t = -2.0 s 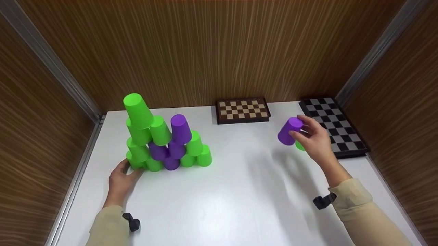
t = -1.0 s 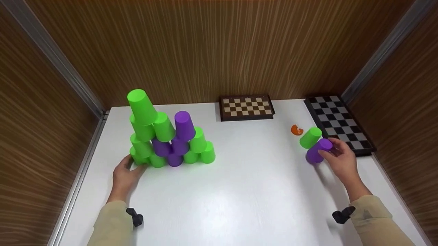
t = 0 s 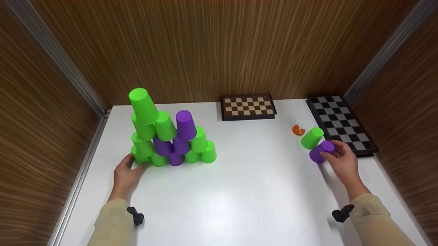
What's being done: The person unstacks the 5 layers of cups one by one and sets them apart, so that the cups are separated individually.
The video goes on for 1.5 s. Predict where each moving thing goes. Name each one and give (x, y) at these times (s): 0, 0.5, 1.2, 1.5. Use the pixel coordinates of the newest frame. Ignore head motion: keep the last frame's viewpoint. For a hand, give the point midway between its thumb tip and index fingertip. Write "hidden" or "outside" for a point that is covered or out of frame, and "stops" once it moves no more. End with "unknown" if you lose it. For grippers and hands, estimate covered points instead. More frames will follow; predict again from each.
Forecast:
right hand: (330, 145) (330, 144) (322, 112) (282, 95)

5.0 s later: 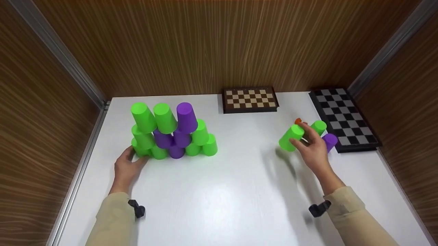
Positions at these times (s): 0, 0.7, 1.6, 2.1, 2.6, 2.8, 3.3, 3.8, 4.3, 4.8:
green plastic cup: (291, 137) (316, 155) (332, 159) stops
right hand: (299, 129) (327, 146) (342, 151) (343, 150) (346, 139) (340, 126) (273, 98) (200, 102) (183, 107) (191, 106)

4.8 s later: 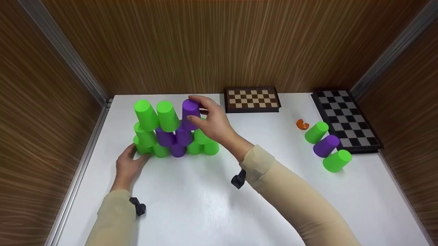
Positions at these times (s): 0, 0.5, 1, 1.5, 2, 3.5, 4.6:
purple plastic cup: (191, 114) (248, 100) (291, 114) (292, 127) (295, 128) stops
right hand: (194, 105) (254, 92) (298, 105) (299, 119) (302, 121) (242, 94) (168, 106)

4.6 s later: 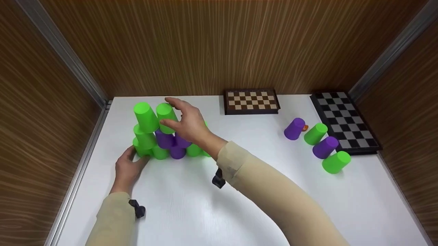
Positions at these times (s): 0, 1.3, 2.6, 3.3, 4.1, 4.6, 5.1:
green plastic cup: (166, 118) (224, 104) (297, 137) (301, 144) (301, 143) (297, 146) (297, 146)
right hand: (168, 108) (229, 95) (304, 128) (308, 136) (308, 135) (309, 128) (276, 102)

